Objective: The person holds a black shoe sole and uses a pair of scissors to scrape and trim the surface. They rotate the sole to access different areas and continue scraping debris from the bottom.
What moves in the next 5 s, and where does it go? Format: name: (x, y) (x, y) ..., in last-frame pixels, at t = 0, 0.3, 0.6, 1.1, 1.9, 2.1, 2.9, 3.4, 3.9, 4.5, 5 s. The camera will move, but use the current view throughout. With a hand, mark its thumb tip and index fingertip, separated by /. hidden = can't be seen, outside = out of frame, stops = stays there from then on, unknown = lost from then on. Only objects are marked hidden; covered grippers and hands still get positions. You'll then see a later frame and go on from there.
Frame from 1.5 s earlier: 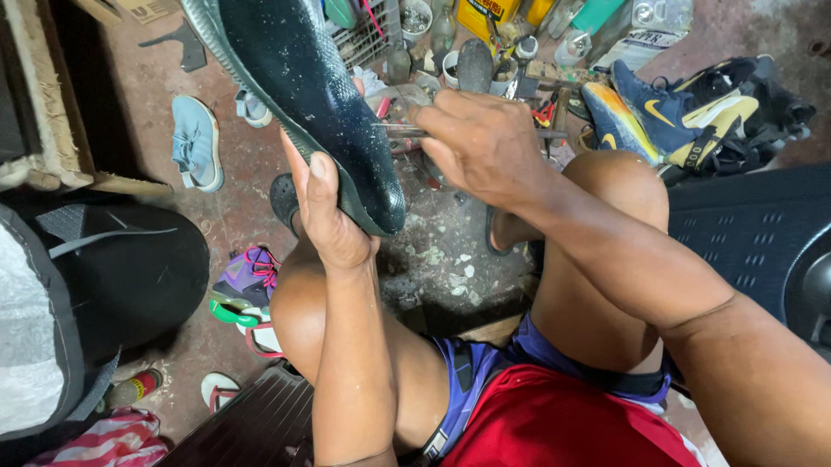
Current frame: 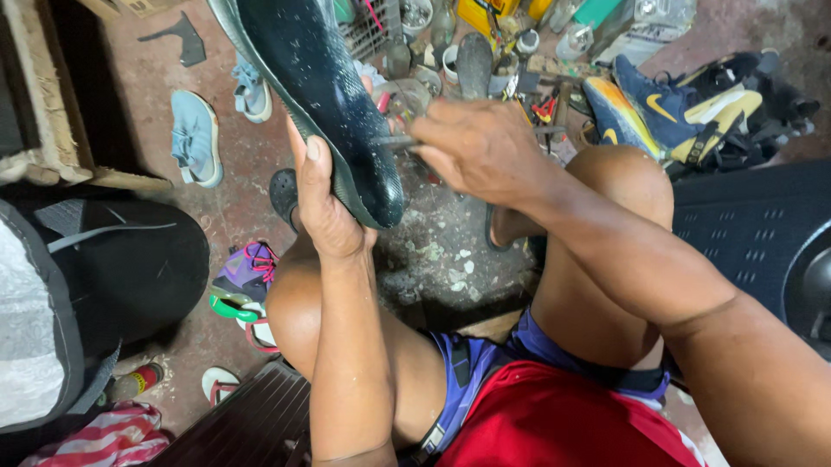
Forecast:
black rubber shoe sole: (316, 78) (315, 78) (310, 81) (262, 41) (279, 75) (300, 84) (252, 88) (217, 97) (234, 86) (286, 83) (312, 82)
metal scissors: (418, 140) (425, 164) (431, 177) (423, 122) (409, 131) (405, 137) (405, 172) (426, 169) (411, 193) (404, 155) (411, 155)
left hand: (313, 145)/(309, 83) (309, 143)/(304, 80) (302, 145)/(305, 81) (280, 135)/(301, 53) (270, 148)/(320, 99) (292, 139)/(323, 104) (261, 208)/(289, 104) (261, 224)/(282, 103) (269, 227)/(269, 99) (282, 173)/(302, 102) (282, 143)/(318, 96)
right hand: (418, 159)/(421, 141) (420, 176)/(419, 160) (420, 193)/(417, 176) (387, 147)/(389, 128) (408, 148)/(403, 132) (405, 150)/(399, 135) (402, 183)/(394, 167) (403, 187)/(397, 172) (398, 199)/(384, 184) (409, 162)/(403, 148) (408, 164)/(402, 148)

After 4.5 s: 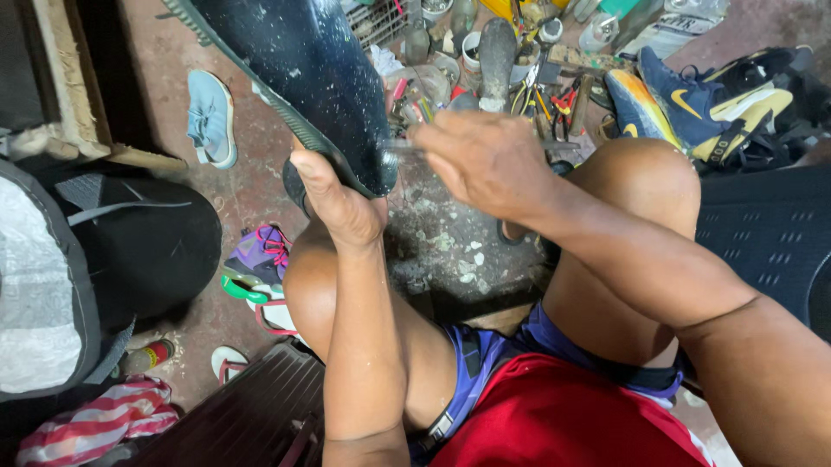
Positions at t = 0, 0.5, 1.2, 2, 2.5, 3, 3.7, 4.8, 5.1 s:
black rubber shoe sole: (305, 67) (331, 67) (345, 70) (295, 59) (324, 57) (318, 60) (320, 62) (239, 87) (222, 115)
metal scissors: (422, 147) (429, 147) (431, 147) (465, 129) (466, 128) (459, 138) (454, 124) (467, 140) (472, 135)
left hand: (298, 161)/(320, 87) (299, 129)/(336, 82) (309, 114)/(340, 74) (300, 144)/(313, 85) (344, 140)/(315, 68) (329, 133)/(309, 73) (322, 131)/(309, 74) (293, 180)/(310, 71) (295, 237)/(332, 79)
right hand: (427, 154)/(422, 140) (426, 156)/(421, 139) (432, 159)/(426, 144) (422, 138)/(430, 131) (421, 140)/(431, 127) (422, 149)/(422, 124) (407, 129)/(418, 125) (427, 154)/(428, 133) (427, 147)/(435, 130)

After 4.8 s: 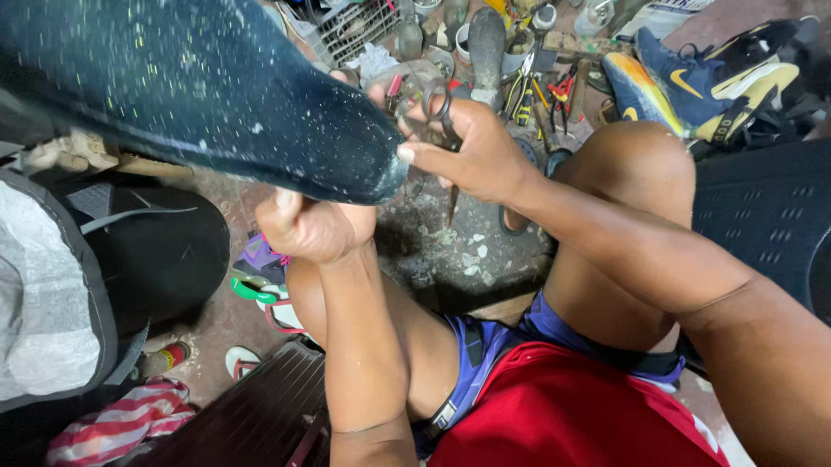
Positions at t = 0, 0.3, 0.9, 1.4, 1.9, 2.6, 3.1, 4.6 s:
black rubber shoe sole: (214, 104) (200, 133) (184, 154) (181, 209) (173, 233) (174, 237) (179, 259) (196, 283)
metal scissors: (448, 140) (453, 135) (430, 154) (415, 168) (419, 186) (424, 170) (417, 192) (419, 202)
left hand: (274, 191)/(285, 83) (279, 246)/(308, 89) (260, 260)/(308, 91) (255, 292)/(284, 122) (259, 298)/(280, 125) (257, 313)/(271, 126) (265, 321)/(283, 139) (278, 330)/(279, 149)
right hand: (409, 157)/(410, 136) (409, 149)/(417, 133) (423, 169)/(433, 151) (402, 190)/(411, 171) (397, 199)/(398, 176) (402, 189)/(405, 162) (400, 209)/(400, 193) (397, 217)/(398, 201)

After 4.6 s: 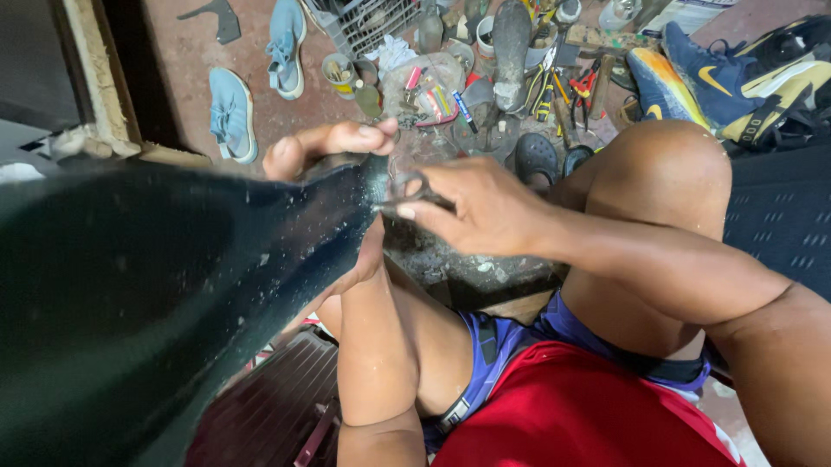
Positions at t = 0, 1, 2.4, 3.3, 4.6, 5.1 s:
black rubber shoe sole: (201, 279) (227, 235) (362, 267) (365, 255) (371, 246) (372, 252)
metal scissors: (428, 195) (475, 107) (438, 129) (438, 123) (439, 120) (439, 128)
left hand: (284, 325)/(283, 142) (331, 167)/(347, 66) (363, 168)/(373, 98) (357, 168)/(359, 77) (357, 192)/(354, 82) (363, 183)/(362, 82)
right hand: (406, 210)/(407, 193) (431, 112)/(445, 107) (433, 143)/(442, 130) (436, 138)/(440, 120) (430, 136)/(433, 122) (436, 137)/(441, 123)

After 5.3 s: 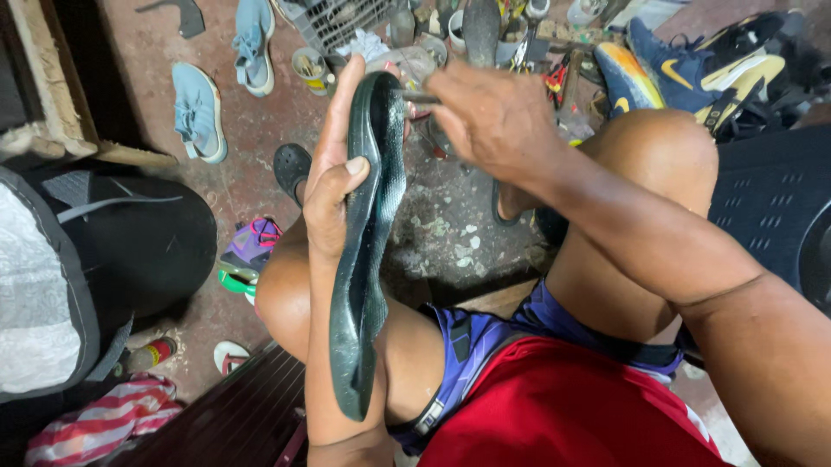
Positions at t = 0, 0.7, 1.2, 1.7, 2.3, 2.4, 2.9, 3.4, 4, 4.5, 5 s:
black rubber shoe sole: (366, 237) (371, 235) (371, 233) (373, 229) (377, 230) (376, 224) (375, 228) (380, 228) (380, 226) (379, 226) (372, 230)
metal scissors: (435, 99) (431, 110) (435, 110) (435, 123) (437, 123) (438, 99) (433, 123) (433, 111) (433, 108) (434, 115) (430, 128)
left hand: (357, 169)/(357, 68) (362, 172)/(353, 61) (359, 172)/(351, 62) (363, 175)/(345, 60) (369, 185)/(346, 61) (367, 189)/(342, 61) (364, 185)/(336, 63) (372, 189)/(340, 64) (374, 187)/(340, 64) (368, 189)/(334, 62) (354, 183)/(330, 60)
right hand: (433, 117)/(439, 103) (427, 125)/(434, 105) (431, 125)/(429, 106) (429, 128)/(432, 107) (431, 129)/(432, 109) (430, 123)/(433, 106) (430, 131)/(433, 108) (431, 129)/(434, 109) (426, 124)/(434, 108) (425, 127)/(428, 110) (423, 136)/(430, 112)

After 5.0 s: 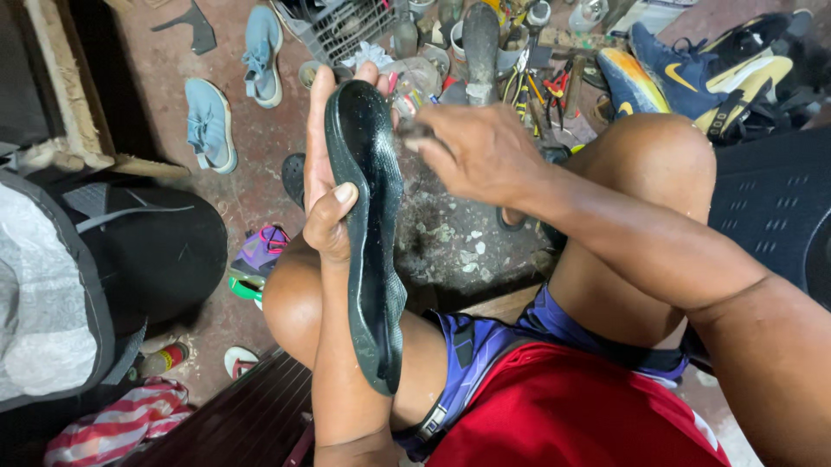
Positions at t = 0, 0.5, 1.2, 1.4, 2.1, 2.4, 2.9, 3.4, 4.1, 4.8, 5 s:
black rubber shoe sole: (371, 233) (373, 224) (395, 206) (400, 207) (364, 222) (350, 222) (362, 206) (391, 198) (447, 194) (428, 197) (416, 191)
metal scissors: (426, 132) (430, 105) (461, 114) (456, 112) (460, 124) (468, 121) (513, 88) (512, 67) (485, 84) (463, 88) (447, 90)
left hand: (351, 187)/(326, 69) (355, 188)/(329, 70) (391, 188)/(341, 67) (394, 184)/(343, 66) (329, 173)/(304, 58) (307, 167)/(298, 57) (316, 145)/(333, 44) (363, 134)/(359, 42) (446, 153)/(401, 60) (418, 154)/(364, 61) (405, 153)/(350, 66)
right hand: (420, 140)/(426, 117) (418, 132)/(431, 119) (415, 125)/(424, 91) (410, 129)/(422, 83) (422, 123)/(417, 86) (433, 111)/(424, 88) (473, 75)/(469, 52) (466, 68)/(472, 40) (440, 93)/(452, 71) (423, 112)/(431, 69) (416, 102)/(421, 69)

